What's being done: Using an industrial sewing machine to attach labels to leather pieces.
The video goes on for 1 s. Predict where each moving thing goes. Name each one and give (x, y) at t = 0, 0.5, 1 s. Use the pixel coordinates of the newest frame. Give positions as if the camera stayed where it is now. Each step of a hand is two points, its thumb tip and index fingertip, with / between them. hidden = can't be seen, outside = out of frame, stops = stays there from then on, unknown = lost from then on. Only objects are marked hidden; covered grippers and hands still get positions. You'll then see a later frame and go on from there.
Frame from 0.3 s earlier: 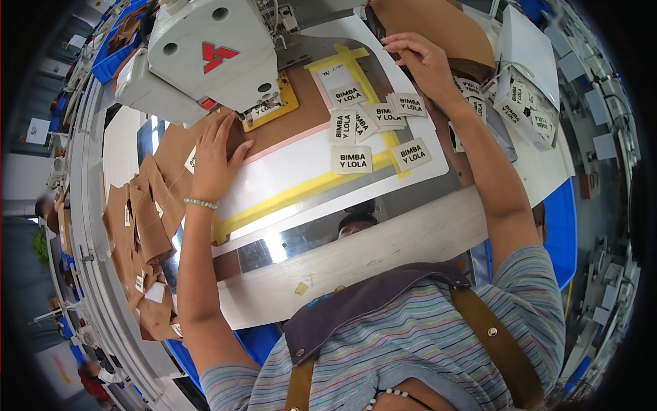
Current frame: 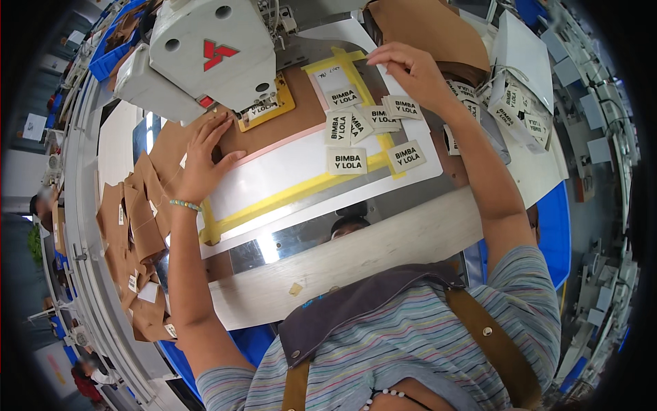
brown leather piece with white label: (274, 117) (295, 118) (276, 144)
left hand: (240, 153)/(229, 121) (262, 144)/(259, 130) (237, 174)/(236, 168)
right hand: (384, 66)/(370, 64) (327, 150)/(327, 137) (317, 156)/(315, 151)

